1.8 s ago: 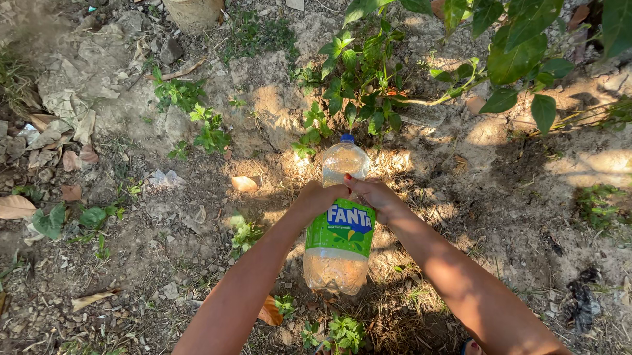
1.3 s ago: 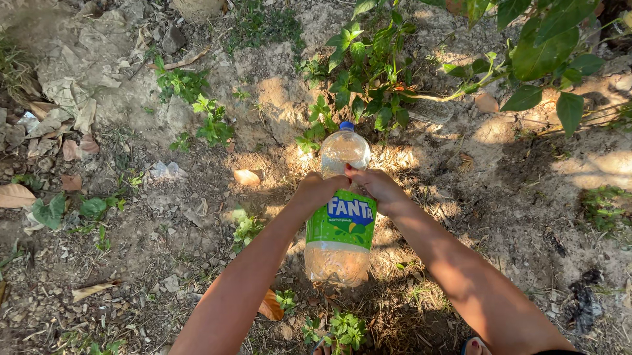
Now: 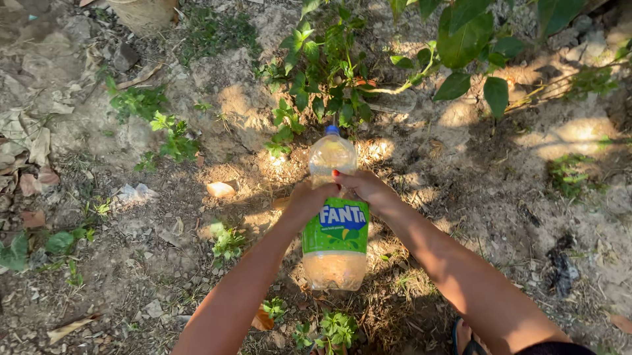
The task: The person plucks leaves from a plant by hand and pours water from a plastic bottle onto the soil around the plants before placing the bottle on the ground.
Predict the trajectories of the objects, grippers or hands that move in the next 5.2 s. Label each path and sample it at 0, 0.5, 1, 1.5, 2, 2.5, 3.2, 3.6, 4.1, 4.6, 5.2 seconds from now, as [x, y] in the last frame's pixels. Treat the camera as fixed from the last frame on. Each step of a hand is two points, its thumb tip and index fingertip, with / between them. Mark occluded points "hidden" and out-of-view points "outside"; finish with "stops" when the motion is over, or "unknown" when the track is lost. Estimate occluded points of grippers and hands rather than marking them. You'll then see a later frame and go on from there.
clear plastic Fanta bottle with green label: [335, 211] [327, 212] [342, 217] [362, 219] [364, 207] [362, 203] [358, 199] [356, 193] stops
small bunch of green weed leaves: [283, 130] [283, 130] [283, 130] [283, 130] [288, 133] [291, 143] [296, 144] hidden hidden hidden [292, 142]
left hand: [336, 191]/[330, 196] [326, 190]/[318, 199] [345, 197]/[338, 206] [303, 165]/[302, 170] [279, 140]/[275, 143] [288, 151]/[285, 160] [287, 133]/[290, 151] [283, 141]/[285, 145] [294, 140]/[289, 143] [275, 158]/[268, 155] [285, 138]/[277, 148]
right hand: [337, 173]/[335, 186] [328, 175]/[328, 184] [348, 180]/[344, 184] [351, 189]/[359, 194] [352, 187]/[359, 175] [350, 189]/[363, 169] [345, 185]/[363, 170] [343, 180]/[365, 172] [344, 178]/[364, 161] [341, 179]/[360, 168] [344, 181]/[363, 170]

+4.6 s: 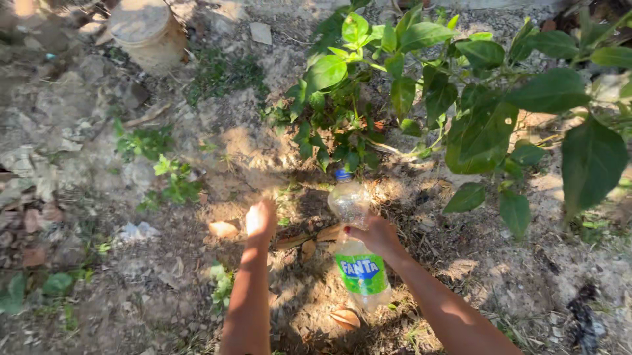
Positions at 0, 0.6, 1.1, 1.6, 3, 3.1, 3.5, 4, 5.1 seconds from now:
clear plastic Fanta bottle with green label: [357, 244] [361, 246] [359, 245] [368, 260] [407, 275] [408, 277] [401, 266] [387, 252] [376, 251]
small bunch of green weed leaves: hidden [293, 188] [288, 195] [230, 200] [241, 215] stops
left hand: [276, 203]/[269, 199] [286, 182]/[278, 191] [287, 190]/[286, 197] [278, 200]/[270, 196] [327, 190]/[327, 188] [335, 192]/[332, 192] [326, 186]/[329, 181] [338, 199]/[347, 212] [374, 233]/[350, 221]
right hand: [345, 229]/[364, 216] [349, 233]/[368, 218] [349, 233]/[367, 214] [353, 243]/[365, 229] [383, 262]/[391, 248] [382, 260]/[392, 249] [378, 242]/[396, 241] [371, 220]/[386, 228] [367, 215]/[371, 226]

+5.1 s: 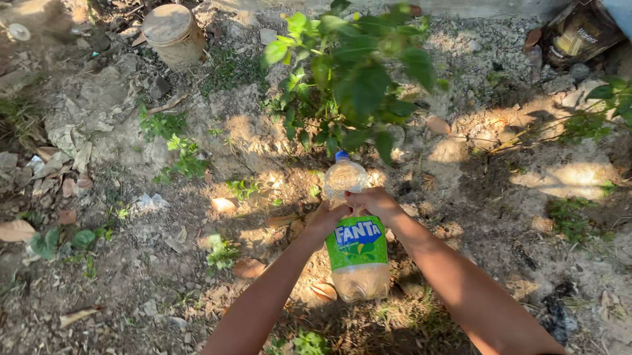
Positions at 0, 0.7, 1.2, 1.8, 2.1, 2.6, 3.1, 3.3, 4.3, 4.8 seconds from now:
clear plastic Fanta bottle with green label: [354, 229] [380, 251] [448, 270] [495, 268] [497, 265] [500, 265] stops
left hand: [350, 210]/[336, 203] [372, 230]/[360, 230] [456, 251]/[423, 233] [499, 247]/[482, 242] [503, 244]/[487, 240] [507, 243]/[491, 241] [509, 243]/[495, 246] [509, 243]/[496, 248] stops
right hand: [347, 196]/[352, 207] [369, 216]/[368, 222] [451, 229]/[447, 238] [498, 227]/[492, 243] [498, 223]/[493, 235] [502, 222]/[496, 237] [503, 222]/[502, 238] [500, 221]/[504, 239] [502, 223]/[502, 236] [498, 226]/[498, 236]

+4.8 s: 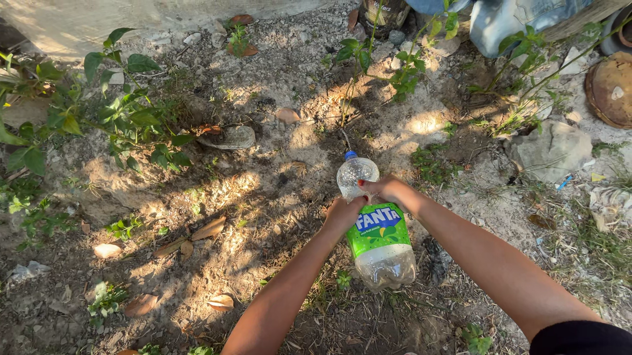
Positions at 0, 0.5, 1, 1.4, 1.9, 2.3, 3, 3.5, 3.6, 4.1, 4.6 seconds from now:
clear plastic Fanta bottle with green label: [374, 222] [375, 223] [377, 221] [379, 220] [378, 210] [373, 210] [382, 215] [393, 211] [393, 211] [380, 214] [373, 209]
left hand: [364, 201]/[363, 209] [363, 199]/[359, 211] [366, 200]/[364, 210] [368, 198]/[366, 211] [368, 188]/[361, 199] [364, 188]/[353, 195] [373, 191]/[357, 196] [378, 186]/[363, 195] [377, 186]/[364, 194] [371, 191]/[356, 197] [369, 191]/[361, 200]
right hand: [359, 185]/[373, 194] [357, 185]/[371, 194] [363, 184]/[372, 194] [366, 182]/[370, 192] [365, 174]/[367, 183] [358, 176]/[361, 184] [369, 172]/[368, 185] [372, 171]/[373, 186] [370, 170]/[373, 186] [368, 176]/[371, 186] [357, 177]/[365, 186]

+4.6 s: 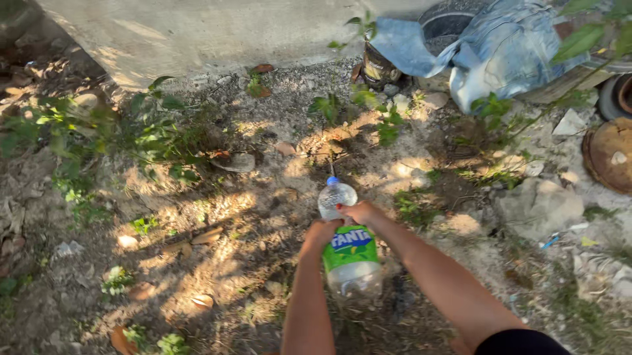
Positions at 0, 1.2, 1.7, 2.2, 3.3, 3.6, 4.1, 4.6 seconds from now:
clear plastic Fanta bottle with green label: [347, 240] [359, 243] [356, 244] [349, 243] [394, 237] [433, 241] [461, 240] [461, 233]
left hand: [341, 222]/[337, 229] [357, 224]/[346, 231] [350, 224]/[333, 227] [347, 226]/[333, 229] [398, 215]/[381, 210] [435, 210]/[410, 217] [468, 223]/[449, 224] [466, 217]/[453, 215]
right hand: [338, 209]/[345, 218] [352, 206]/[352, 216] [347, 209]/[350, 220] [343, 208]/[345, 219] [395, 200]/[396, 215] [432, 201]/[435, 216] [468, 206]/[467, 222] [467, 198]/[465, 216]

